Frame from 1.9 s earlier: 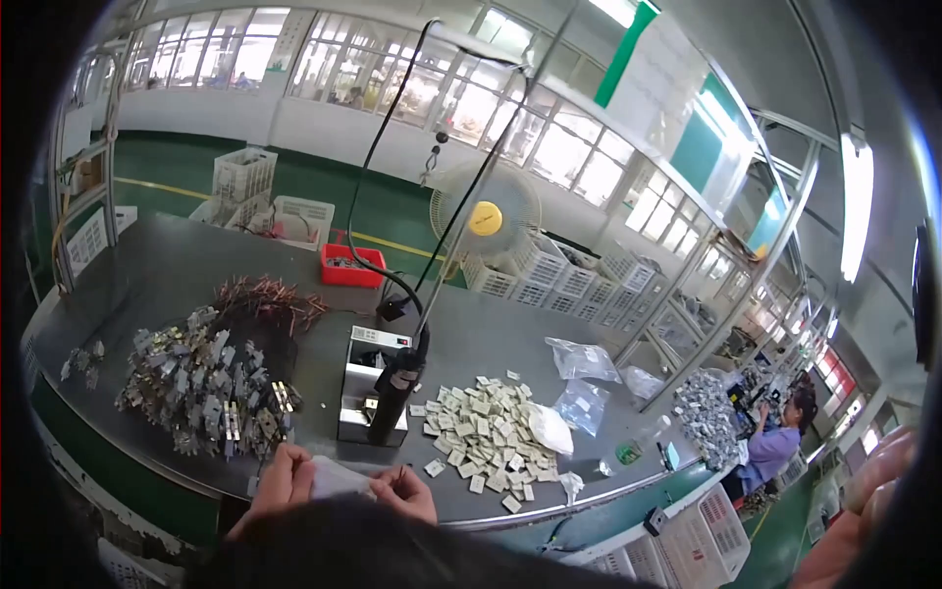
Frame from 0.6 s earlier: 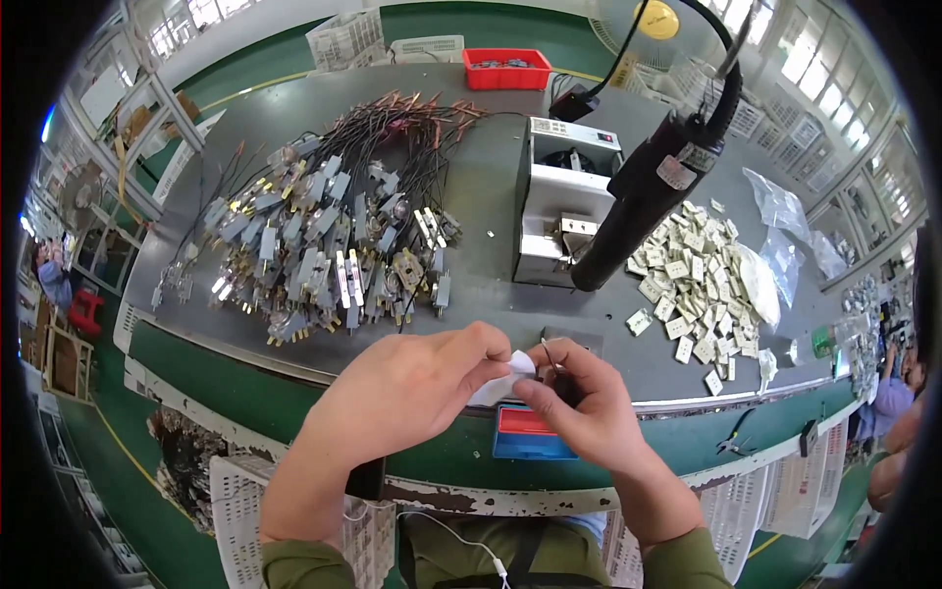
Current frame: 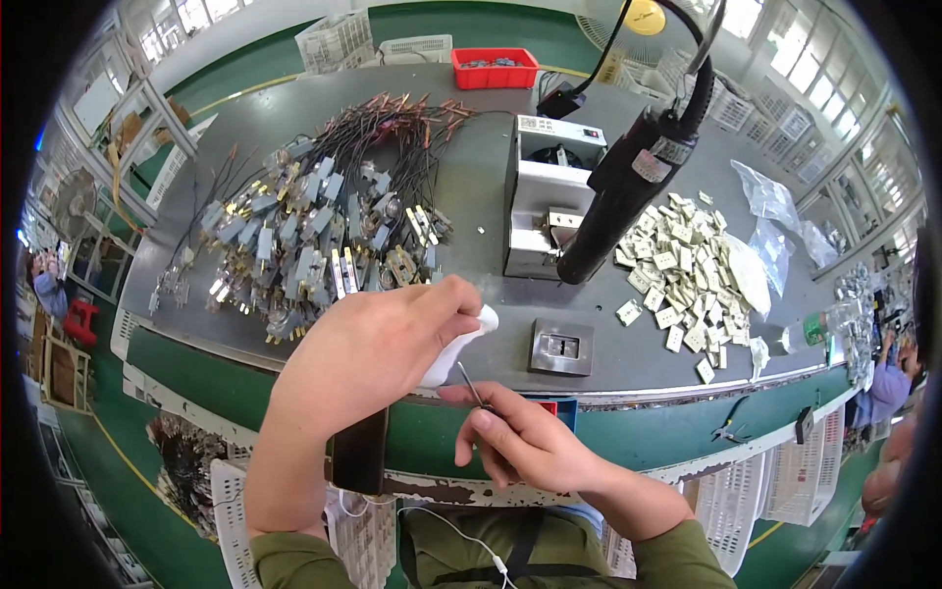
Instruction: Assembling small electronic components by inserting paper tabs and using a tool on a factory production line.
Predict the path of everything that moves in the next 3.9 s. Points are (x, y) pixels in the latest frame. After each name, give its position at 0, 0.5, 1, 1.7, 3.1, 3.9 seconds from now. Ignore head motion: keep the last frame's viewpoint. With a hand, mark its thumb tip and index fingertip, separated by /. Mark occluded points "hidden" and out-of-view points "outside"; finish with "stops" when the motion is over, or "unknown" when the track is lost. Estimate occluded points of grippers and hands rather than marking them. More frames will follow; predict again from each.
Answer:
white cloth wipe: (459, 343) (475, 336) (480, 360) (493, 385) (515, 409) (555, 417)
small blue-handled screwdriver: (484, 408) (475, 400) hidden hidden (552, 427) (588, 419)
grey switch component with black wire: hidden hidden hidden hidden (382, 363) (326, 489)
left hand: (463, 328)/(454, 309) (469, 333)/(460, 314) (460, 386)/(470, 369) (482, 393)/(484, 381) (500, 414)/(488, 390) (306, 499)/(286, 444)
right hand: (482, 419)/(449, 398) (471, 410)/(438, 388) (474, 401)/(448, 380) (492, 424)/(501, 393) (517, 430)/(521, 412) (566, 428)/(567, 412)

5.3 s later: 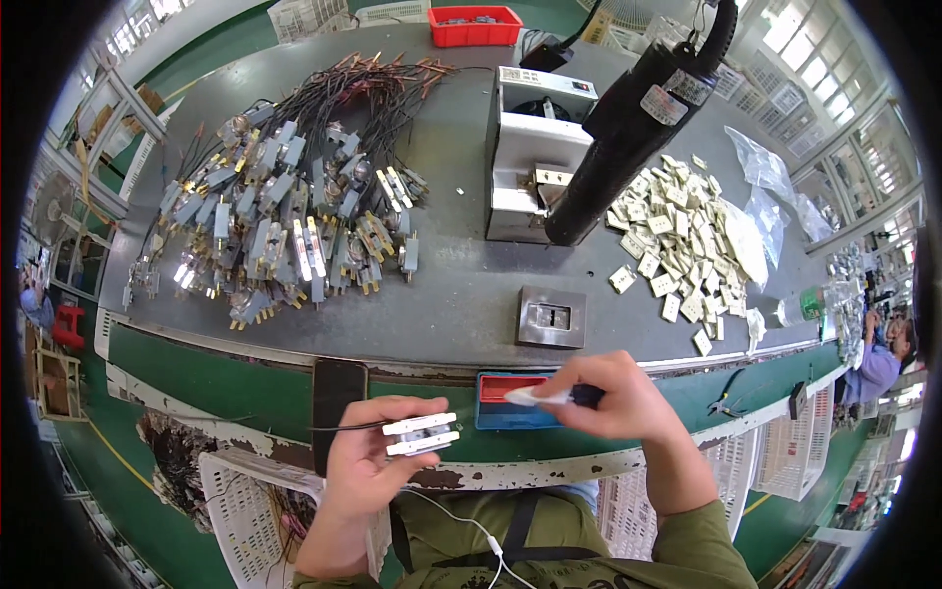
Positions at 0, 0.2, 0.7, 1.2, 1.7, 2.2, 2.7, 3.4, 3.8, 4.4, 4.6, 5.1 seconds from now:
white cloth wipe: (536, 396) (519, 419) (507, 423) (504, 433) (503, 434) (503, 430) (501, 432) (500, 428) (502, 430) (496, 448) (496, 443) (497, 440)
small blue-handled screwdriver: (583, 395) (574, 417) (557, 421) (556, 426) (555, 427) (557, 424) (554, 425) (553, 422) (555, 423) (546, 439) (547, 434) (551, 431)
grey switch component with black wire: (421, 433) (445, 431) (448, 438) (455, 446) (451, 443) (452, 441) (449, 439) (449, 437) (450, 437) (449, 436) stops
left hand: (436, 461)/(404, 409) (458, 461)/(427, 407) (459, 470)/(431, 415) (466, 479)/(442, 422) (462, 469)/(444, 421) (463, 473)/(436, 416) (461, 470)/(433, 413) (462, 468)/(435, 412) stops
right hand: (556, 405)/(545, 392) (545, 429)/(530, 414) (526, 436)/(511, 419) (517, 444)/(509, 432) (523, 444)/(507, 428) (524, 443)/(508, 428) (518, 441)/(507, 427) (519, 439)/(503, 426) (523, 439)/(508, 428) (518, 453)/(500, 441) stops

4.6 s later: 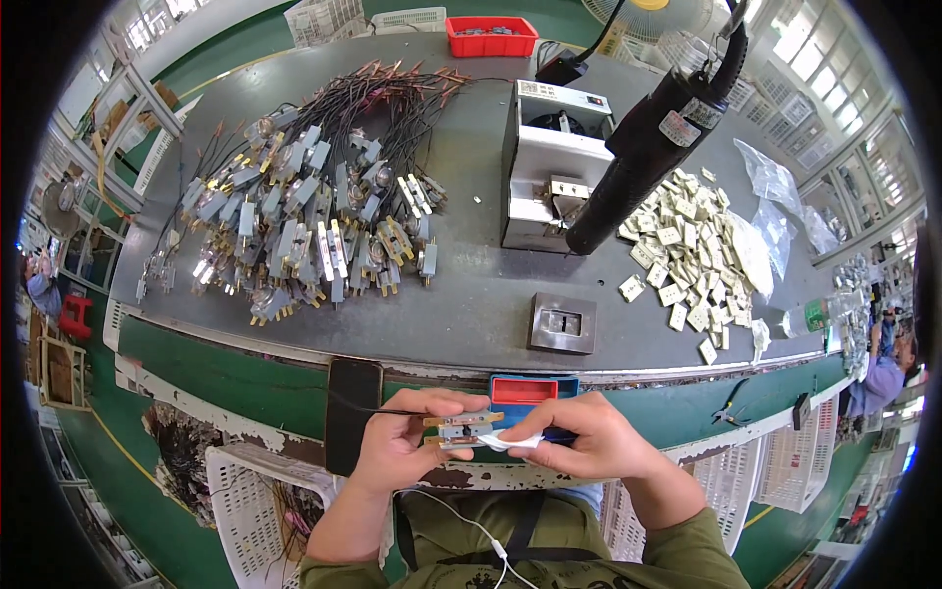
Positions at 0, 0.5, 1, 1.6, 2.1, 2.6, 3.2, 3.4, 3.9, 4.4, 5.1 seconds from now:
white cloth wipe: (506, 442) (508, 438) (507, 436) (506, 436) (543, 422) (590, 373) (698, 263) (702, 253) (691, 266) (683, 267) (683, 267)
small blue-handled screwdriver: (555, 434) (559, 431) (560, 430) (557, 428) (595, 416) (626, 385) (706, 290) (711, 280) (704, 291) (693, 291) (693, 291)
grey switch component with black wire: (462, 430) (460, 428) (459, 427) (460, 428) (317, 433) (306, 485) hidden hidden hidden hidden hidden
white bottle cap: hidden hidden hidden hidden hidden hidden (862, 294) (862, 294) (862, 294) (862, 294) (877, 307)
left hand: (476, 461)/(449, 411) (474, 460)/(444, 408) (472, 459)/(444, 407) (472, 458)/(445, 407) (314, 450)/(292, 426) (289, 491)/(299, 488) (241, 400)/(230, 383) (297, 387)/(284, 366) (375, 409)/(369, 394) (371, 412)/(370, 395) (379, 416)/(370, 394)
right hand: (528, 452)/(511, 439) (527, 449)/(513, 437) (528, 447)/(514, 435) (524, 444)/(511, 435) (562, 431)/(556, 421) (602, 377)/(606, 377) (692, 286)/(700, 272) (698, 272)/(706, 259) (689, 278)/(694, 266) (749, 299)/(781, 293) (828, 291)/(849, 306)

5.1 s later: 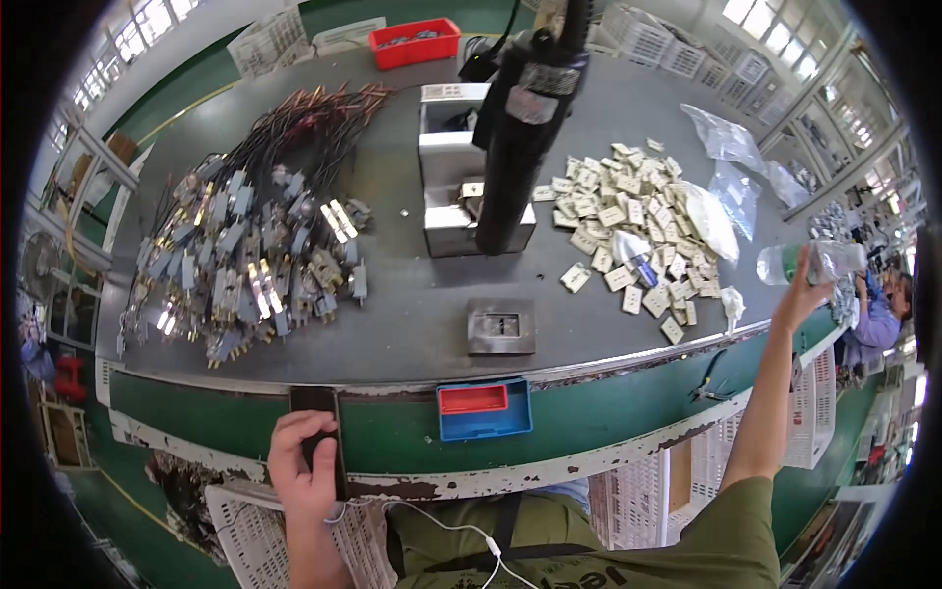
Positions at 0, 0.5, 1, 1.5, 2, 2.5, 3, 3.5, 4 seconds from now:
clear plastic bottle with green label: (807, 264) (512, 467) (457, 492) (459, 477) (459, 495) (556, 428) (571, 407) (553, 403) (550, 400)
white bottle cap: (858, 258) (493, 451) (354, 545) (362, 513) (376, 517) (356, 403) (352, 345) stops
left hand: (330, 439)/(318, 419) (443, 555)/(472, 416) outside/(453, 527) (423, 577)/(428, 529) (385, 587)/(418, 494) (352, 357)/(354, 325) (428, 443)/(433, 427) (521, 482)/(517, 418) (521, 475)/(517, 412)
right hand: (801, 249)/(828, 260) (525, 520)/(482, 416) (477, 534)/(434, 467) (464, 511)/(434, 437) (470, 519)/(435, 447) (548, 473)/(543, 384) (579, 439)/(568, 368) (580, 428)/(553, 366) (583, 424)/(555, 363)

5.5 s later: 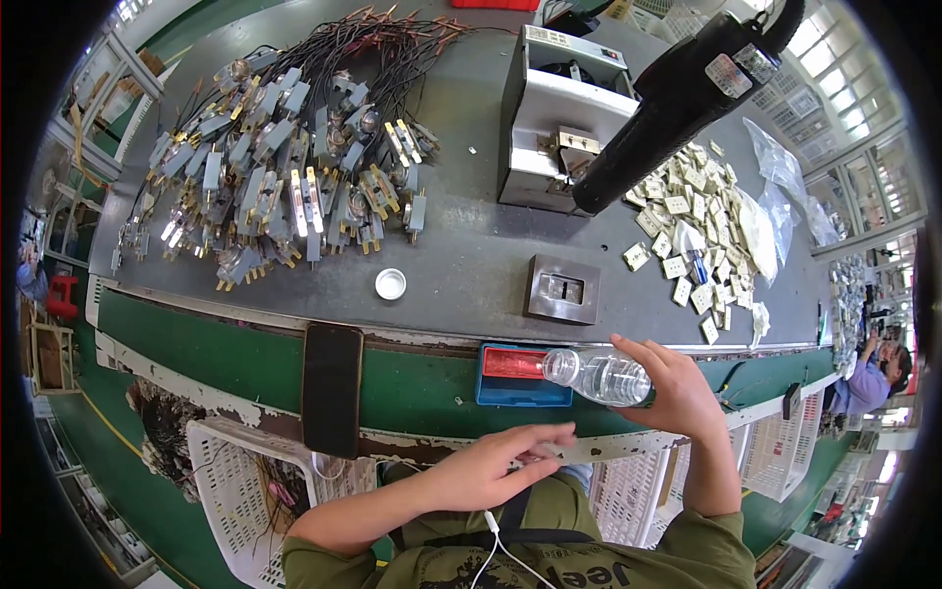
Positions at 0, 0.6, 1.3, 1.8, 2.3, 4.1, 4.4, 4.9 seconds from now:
white cloth wipe: (687, 240) (687, 240) (687, 240) (687, 240) (687, 240) (662, 258) (573, 301) (501, 317)
small blue-handled screwdriver: (698, 267) (698, 267) (698, 267) (698, 267) (698, 267) (684, 276) (617, 331) (544, 351)
clear plastic bottle with green label: (606, 377) (650, 369) (537, 419) (516, 432) (482, 468) (841, 314) stops
white bottle cap: (390, 284) (396, 284) (480, 366) (459, 359) (401, 442) (879, 306) stops
left hand: (545, 466)/(567, 423) (397, 303)/(399, 260) (474, 415)/(459, 367) (441, 398)/(432, 359) (469, 478)/(428, 409) (456, 398)/(454, 372) (519, 378)/(530, 359) (485, 346)/(464, 317)
right hand: (626, 408)/(619, 337) (598, 417)/(641, 321) (513, 464)/(518, 342) (514, 486)/(489, 374) (484, 506)/(461, 397) (677, 288)/(688, 277) (610, 338)/(623, 319) (538, 371)/(553, 346)

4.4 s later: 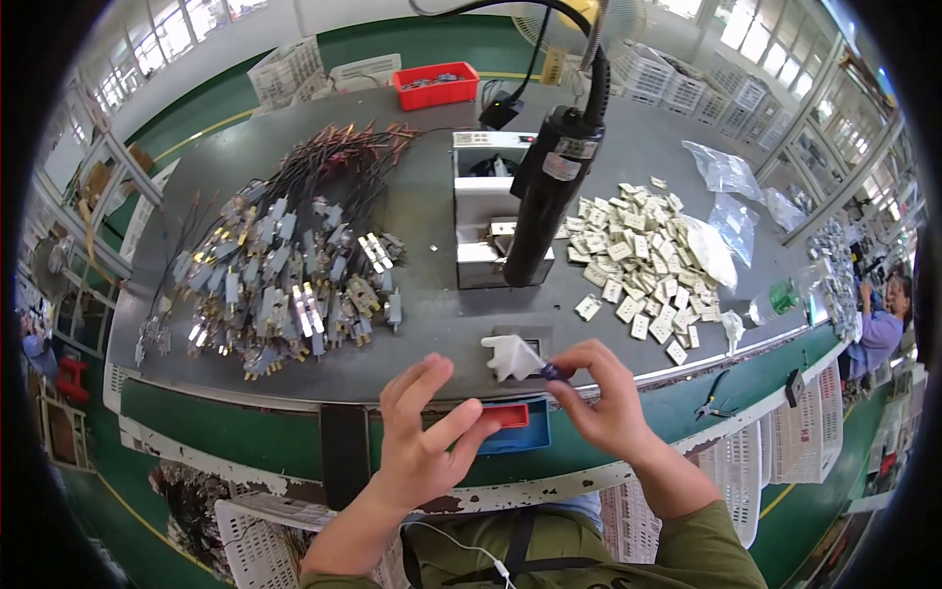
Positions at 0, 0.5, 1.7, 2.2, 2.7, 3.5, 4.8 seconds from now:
white cloth wipe: (512, 356) (456, 378) (440, 398) (442, 406) (453, 404) (440, 395) (408, 380)
small blue-handled screwdriver: (553, 373) (495, 398) (490, 411) (503, 395) (542, 368) (561, 367) (436, 439)
left hand: (485, 424)/(474, 402) (454, 403)/(424, 380) (424, 386)/(417, 395) (432, 389)/(423, 396) (421, 401)/(416, 400) (410, 383)/(409, 374) (416, 368)/(406, 358)
right hand: (557, 379)/(563, 362) (498, 416)/(505, 394) (453, 436)/(469, 397) (469, 403)/(474, 398) (503, 374)/(505, 377) (529, 361)/(524, 367) (433, 452)/(405, 441)

